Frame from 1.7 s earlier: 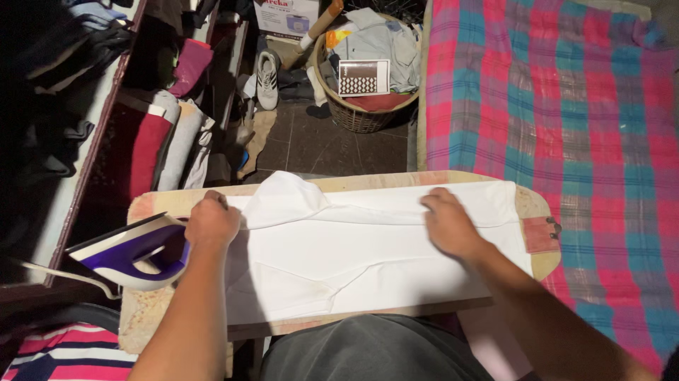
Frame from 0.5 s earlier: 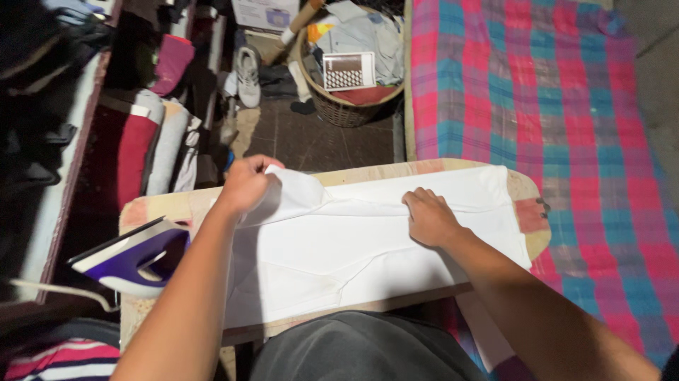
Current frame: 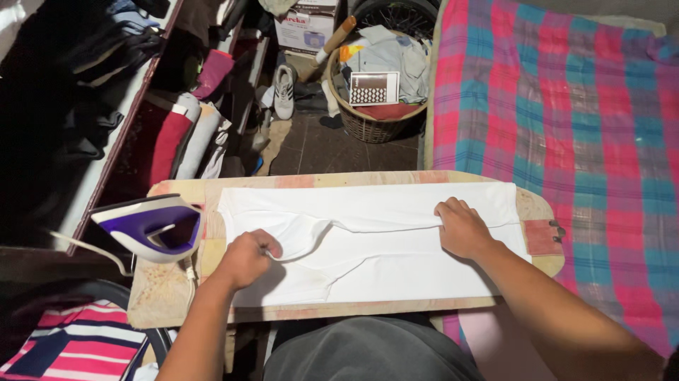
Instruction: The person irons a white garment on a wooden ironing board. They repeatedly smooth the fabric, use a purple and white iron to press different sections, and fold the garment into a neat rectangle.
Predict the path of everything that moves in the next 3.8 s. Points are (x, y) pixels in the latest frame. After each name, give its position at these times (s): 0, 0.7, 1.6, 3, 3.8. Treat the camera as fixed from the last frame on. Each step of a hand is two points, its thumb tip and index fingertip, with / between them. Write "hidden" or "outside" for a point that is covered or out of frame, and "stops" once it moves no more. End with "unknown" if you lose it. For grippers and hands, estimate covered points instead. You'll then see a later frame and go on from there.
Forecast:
white shirt: (371, 243) (361, 237) stops
left hand: (266, 260)/(275, 254) (342, 240)/(345, 212) (340, 240)/(341, 221) (336, 241)/(339, 217) (339, 239)/(339, 216)
right hand: (443, 227)/(438, 216) (449, 223)/(446, 221) (462, 219)/(454, 195) (462, 204)/(463, 180) (479, 209)/(481, 186)

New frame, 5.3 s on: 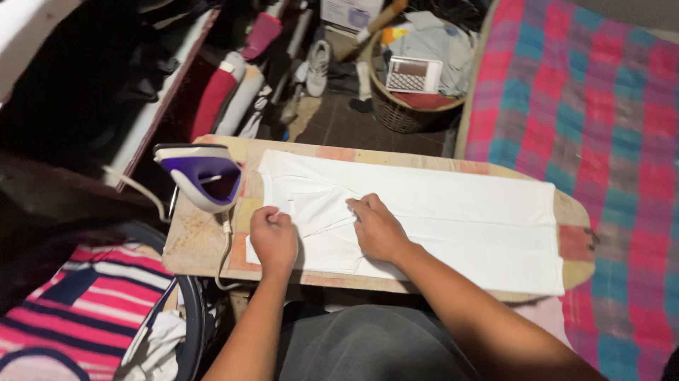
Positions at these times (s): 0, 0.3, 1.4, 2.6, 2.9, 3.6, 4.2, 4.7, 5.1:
white shirt: (408, 224) (404, 216) (409, 220) (408, 223) (409, 221) (421, 218) stops
purple and white iron: (202, 176) (202, 176) (202, 176) (202, 176) (202, 176) (202, 176) (202, 176) (191, 156) (253, 198)
left hand: (282, 215)/(274, 210) (305, 214)/(296, 201) (301, 213)/(277, 197) (301, 212)/(291, 211) (302, 215)/(288, 216) (296, 164)/(291, 140) (234, 251)/(229, 228) (191, 281)/(174, 262) (185, 258)/(165, 243)
right hand: (358, 226)/(350, 203) (366, 216)/(350, 196) (355, 211)/(354, 204) (355, 205)/(356, 203) (361, 209)/(362, 201) (371, 185)/(365, 165) (222, 216)/(233, 174) (181, 191)/(186, 182) (262, 223)/(258, 177)

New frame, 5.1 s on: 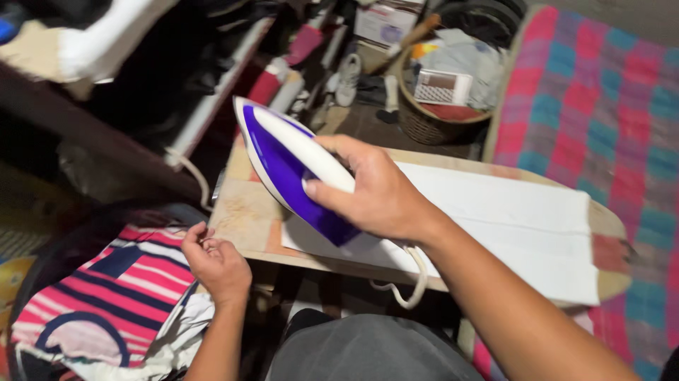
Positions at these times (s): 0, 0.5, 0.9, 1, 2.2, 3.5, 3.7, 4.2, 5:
purple and white iron: (300, 171) (474, 185) (449, 177) (439, 175) (358, 166) stops
left hand: (215, 239)/(199, 222) (316, 206)/(305, 189) (309, 185)/(305, 171) (310, 180)/(306, 167) (313, 175)/(311, 146) (318, 176)/(307, 144) stops
right hand: (310, 190)/(306, 153) (469, 175)/(465, 162) (442, 162)/(434, 159) (432, 160)/(425, 161) (359, 156)/(355, 149) (353, 152)/(348, 146) (353, 153)/(349, 147) (359, 152)/(359, 147) (355, 158)/(349, 152)

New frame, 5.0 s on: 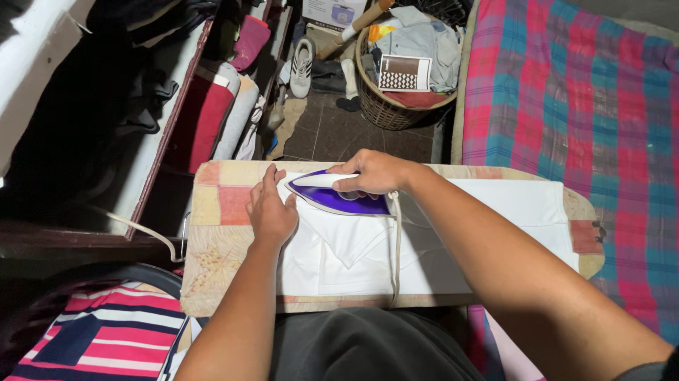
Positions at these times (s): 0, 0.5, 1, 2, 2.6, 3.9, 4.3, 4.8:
purple and white iron: (343, 192) (339, 193) (350, 189) (367, 199) (387, 198) (419, 208) (427, 216) (437, 217)
left hand: (294, 199)/(272, 165) (294, 200)/(270, 166) (297, 196)/(284, 164) (292, 203)/(294, 172) (296, 203)/(294, 174) (378, 210)/(362, 189) (373, 217)/(355, 190) (386, 212)/(364, 188)
right hand: (337, 188)/(326, 177) (335, 182)/(329, 181) (344, 175)/(340, 163) (363, 184)/(360, 188) (383, 185)/(378, 169) (418, 196)/(411, 180) (427, 203)/(420, 189) (440, 203)/(433, 189)

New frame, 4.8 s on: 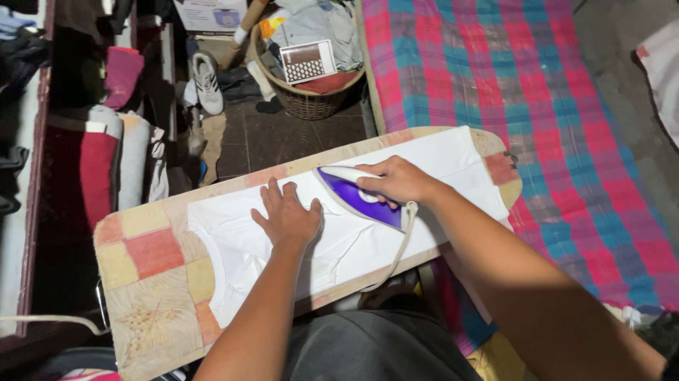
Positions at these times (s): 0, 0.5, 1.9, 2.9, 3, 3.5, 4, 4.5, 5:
purple and white iron: (363, 196) (345, 192) (355, 188) (402, 176) (401, 176) (480, 164) (391, 173) (334, 185) (316, 185)
left hand: (317, 205)/(291, 188) (320, 204)/(299, 185) (324, 209)/(301, 182) (354, 194)/(349, 170) (355, 197)/(350, 170) (353, 203)/(348, 175) (296, 198)/(287, 183) (234, 215)/(224, 205) (219, 208)/(212, 198)
right hand: (360, 183)/(354, 170) (340, 179)/(335, 165) (350, 176)/(345, 163) (398, 160)/(391, 150) (396, 160)/(393, 149) (483, 143)/(477, 136) (386, 162)/(374, 152) (326, 174)/(316, 164) (308, 174)/(296, 163)

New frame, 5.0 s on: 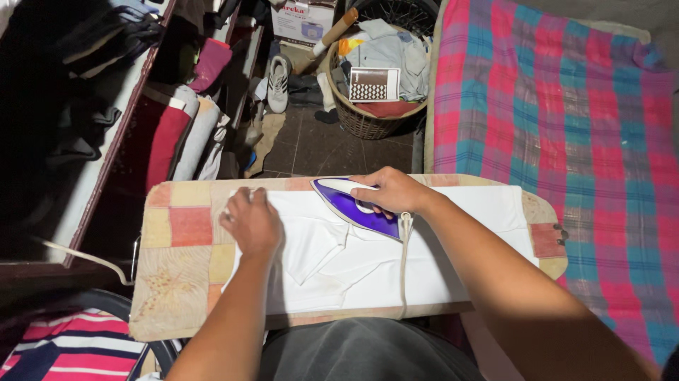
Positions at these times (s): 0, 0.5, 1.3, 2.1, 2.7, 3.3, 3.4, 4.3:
purple and white iron: (359, 205) (361, 204) (418, 219) (398, 210) (505, 227) (457, 219) (476, 220) (459, 212)
left hand: (266, 203)/(263, 193) (314, 206)/(311, 195) (345, 212)/(344, 199) (351, 223)/(343, 200) (391, 240)/(387, 220) stops
right hand: (353, 193)/(345, 180) (357, 192)/(352, 176) (418, 202)/(415, 190) (394, 192)/(390, 178) (515, 206)/(510, 198) (456, 200)/(449, 188) (479, 201)/(475, 190) (459, 191)/(452, 179)

